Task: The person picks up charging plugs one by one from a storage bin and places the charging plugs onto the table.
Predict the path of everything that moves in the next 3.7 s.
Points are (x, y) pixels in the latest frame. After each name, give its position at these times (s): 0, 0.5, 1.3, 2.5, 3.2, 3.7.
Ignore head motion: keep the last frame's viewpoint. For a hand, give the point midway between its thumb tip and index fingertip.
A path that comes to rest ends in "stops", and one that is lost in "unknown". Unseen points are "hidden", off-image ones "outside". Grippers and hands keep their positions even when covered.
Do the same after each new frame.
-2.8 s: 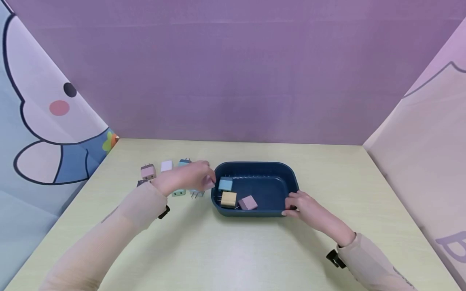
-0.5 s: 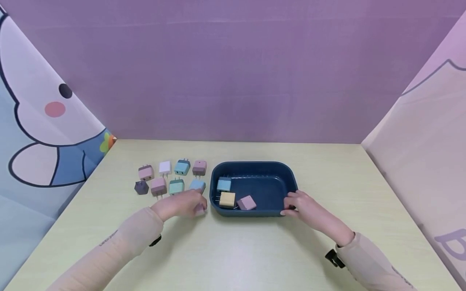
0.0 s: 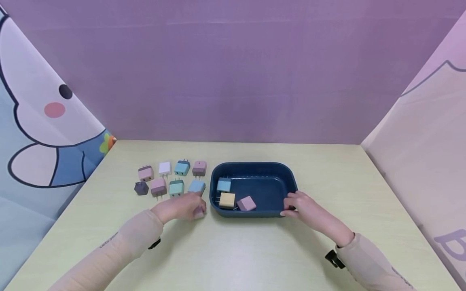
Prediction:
left hand: (199, 215) (199, 216) (200, 212) (214, 192) (230, 192) (240, 196)

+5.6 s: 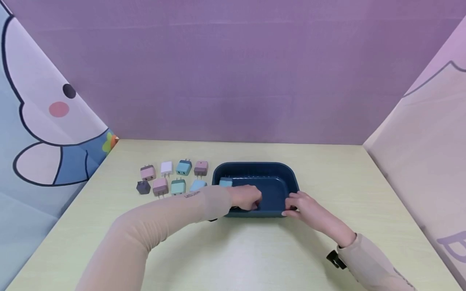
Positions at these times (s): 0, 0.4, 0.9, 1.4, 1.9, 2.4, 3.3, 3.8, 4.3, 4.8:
pink charging plug: (251, 207) (250, 204) (248, 201) (245, 198) (243, 196) (239, 194) (230, 191) (222, 188) (211, 189) (199, 191)
left hand: (255, 209) (254, 207) (254, 202) (250, 198) (248, 195) (246, 193) (234, 192) (226, 190) (213, 189) (201, 191)

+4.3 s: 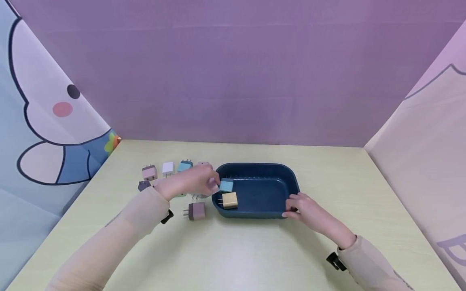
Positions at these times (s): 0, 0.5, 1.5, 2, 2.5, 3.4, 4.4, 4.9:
pink charging plug: (212, 188) (201, 191) (182, 195) (178, 198) (176, 203) (175, 212) stops
left hand: (214, 189) (202, 190) (184, 196) (180, 198) (179, 201) (180, 206) (181, 209) (182, 203)

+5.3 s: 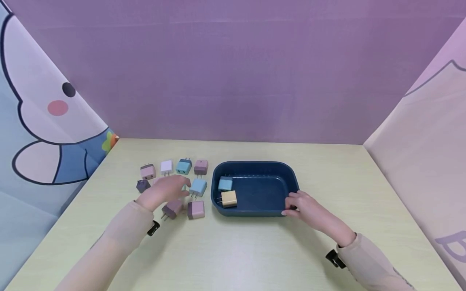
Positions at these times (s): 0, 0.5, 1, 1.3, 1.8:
left hand: (188, 192) (204, 182) (220, 177) (228, 174) (235, 176)

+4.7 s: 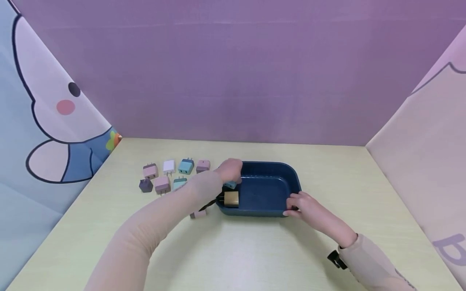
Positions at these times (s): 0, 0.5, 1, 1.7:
blue charging plug: (230, 184) (229, 184) (227, 182) (220, 182)
left hand: (238, 179) (236, 180) (235, 176) (226, 178)

